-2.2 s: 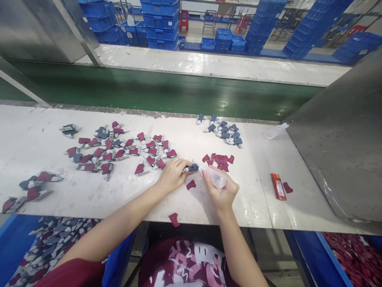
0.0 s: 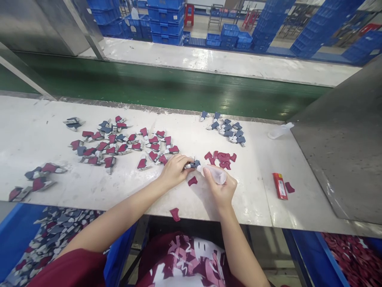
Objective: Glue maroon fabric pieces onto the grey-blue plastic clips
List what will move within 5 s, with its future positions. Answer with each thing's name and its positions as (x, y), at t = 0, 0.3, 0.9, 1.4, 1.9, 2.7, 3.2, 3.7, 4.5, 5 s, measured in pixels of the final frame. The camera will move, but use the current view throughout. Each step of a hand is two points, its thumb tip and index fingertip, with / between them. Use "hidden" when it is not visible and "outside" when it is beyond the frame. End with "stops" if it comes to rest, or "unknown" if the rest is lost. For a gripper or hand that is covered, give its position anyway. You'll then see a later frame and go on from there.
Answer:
translucent glue bottle: (217, 175) (223, 175) (221, 174) (220, 173) (219, 173) (227, 171) (245, 172) (253, 180) stops
grey-blue plastic clip: (194, 164) (195, 164) (195, 165) (194, 165) (195, 165) (195, 165) (192, 158) (171, 161) (168, 175) (191, 182)
maroon fabric piece: (175, 214) (175, 214) (175, 214) (175, 214) (175, 214) (175, 214) (175, 214) (175, 214) (181, 215) (208, 190)
left hand: (192, 167)/(194, 164) (192, 167)/(194, 163) (192, 167)/(195, 164) (192, 167)/(194, 163) (191, 167)/(194, 163) (195, 169)/(195, 163) (190, 159)/(191, 154) (166, 156)/(172, 158) (163, 172)/(167, 173) (188, 189)/(185, 176)
right hand: (205, 169)/(207, 167) (214, 170)/(214, 168) (210, 170)/(211, 168) (210, 169)/(212, 167) (210, 169)/(211, 168) (220, 168)/(226, 164) (237, 171)/(249, 165) (235, 195)/(267, 189) (182, 215)/(176, 215) (213, 191)/(211, 187)

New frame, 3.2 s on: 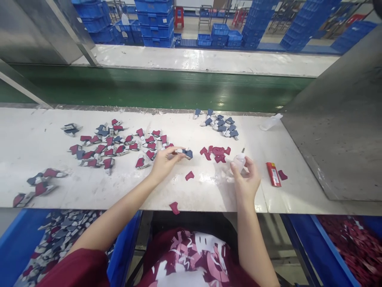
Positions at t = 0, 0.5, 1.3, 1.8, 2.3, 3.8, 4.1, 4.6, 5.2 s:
translucent glue bottle: (238, 163) (246, 170) stops
grey-blue plastic clip: (187, 153) (167, 157) (165, 171) (187, 176) (195, 177) (210, 183) (211, 183) (208, 182) (205, 180)
maroon fabric piece: (174, 207) (174, 207) (180, 209) (202, 181) (197, 181) (213, 188) (211, 186) (209, 184) (207, 181)
left hand: (185, 154)/(186, 150) (161, 152)/(168, 154) (160, 168)/(164, 170) (184, 182)/(181, 171) (192, 187)/(191, 173) (209, 190)/(207, 178) (210, 192)/(207, 180) (208, 190)/(205, 179) (203, 186)/(204, 177)
right hand: (231, 163)/(242, 157) (229, 185)/(258, 177) (181, 208)/(175, 208) (206, 181)/(205, 178) (202, 180)/(203, 180) (218, 186)/(212, 174) (218, 187)/(213, 176) (214, 183)/(209, 177) (210, 183)/(205, 176)

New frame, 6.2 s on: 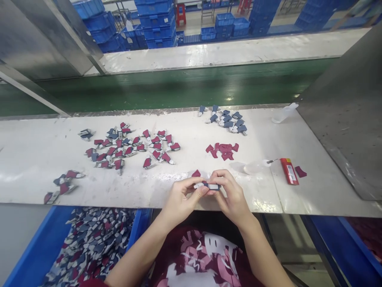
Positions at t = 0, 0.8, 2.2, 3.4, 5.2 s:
grey-blue plastic clip: (207, 186) (191, 181) hidden hidden hidden
maroon fabric piece: (202, 183) (192, 179) hidden hidden hidden
grey-blue clip with maroon fabric: (169, 139) (170, 137) (211, 194) (214, 179) hidden
left hand: (208, 187)/(210, 183) (171, 141)/(173, 139) (207, 179)/(222, 174) (215, 186)/(212, 170) unknown
right hand: (212, 187)/(207, 182) (192, 184)/(188, 182) (215, 183)/(208, 176) (223, 183)/(218, 170) unknown

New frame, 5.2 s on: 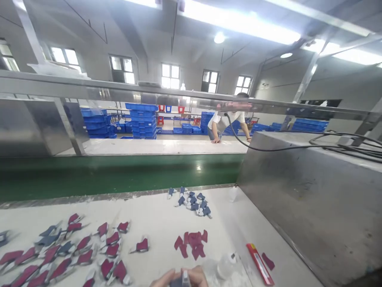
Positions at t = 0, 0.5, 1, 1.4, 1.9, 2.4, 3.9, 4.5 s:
grey-blue clip with maroon fabric: hidden hidden hidden (176, 284) outside outside outside outside

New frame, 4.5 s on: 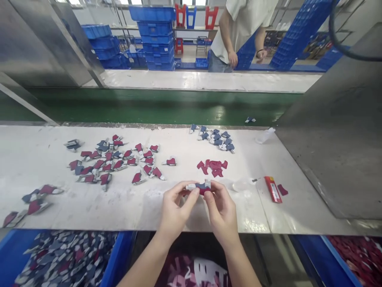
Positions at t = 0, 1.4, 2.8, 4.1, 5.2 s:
grey-blue plastic clip: hidden (170, 198) (173, 203) (160, 185) (160, 185)
maroon fabric piece: hidden hidden (174, 203) (160, 185) (160, 185)
grey-blue clip with maroon fabric: (199, 187) (191, 191) (159, 162) hidden (160, 159)
grey-blue plastic clip: (250, 120) (250, 120) (250, 120) (186, 114) (193, 181)
left hand: (199, 188)/(200, 185) (192, 194)/(194, 194) (171, 167)/(175, 164) (184, 119)/(182, 114) (192, 181)/(194, 175)
right hand: (206, 191)/(205, 183) (198, 198)/(195, 186) (179, 211)/(175, 195) (201, 192)/(194, 183) (231, 190)/(231, 182)

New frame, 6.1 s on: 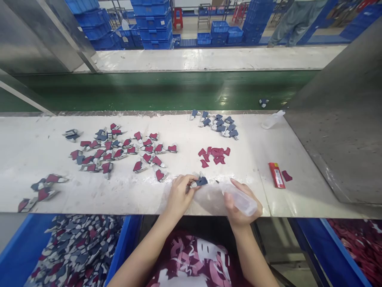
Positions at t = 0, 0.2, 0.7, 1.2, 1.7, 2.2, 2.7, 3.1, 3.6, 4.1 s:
translucent glue bottle: (240, 199) (231, 195) (227, 190) (229, 190) (232, 193) (223, 191) (225, 189) (253, 169) (256, 161) (256, 161)
grey-blue plastic clip: (263, 102) (263, 102) (263, 102) (263, 102) (263, 102) (263, 102) (263, 102) (263, 102) (200, 99) (208, 105)
left hand: (197, 185)/(198, 181) (197, 185)/(198, 181) (196, 185)/(198, 180) (195, 185)/(198, 180) (196, 185)/(198, 179) (197, 185)/(198, 180) (196, 184)/(198, 179) (201, 181)/(200, 163) (203, 103)/(197, 105) (201, 107)/(200, 110)
right hand: (226, 191)/(232, 182) (217, 189)/(220, 181) (215, 185)/(217, 177) (218, 184)/(221, 179) (221, 187)/(221, 183) (212, 186)/(213, 181) (215, 184)/(215, 180) (245, 170)/(262, 169) (246, 166)/(275, 161) (219, 163)/(219, 152)

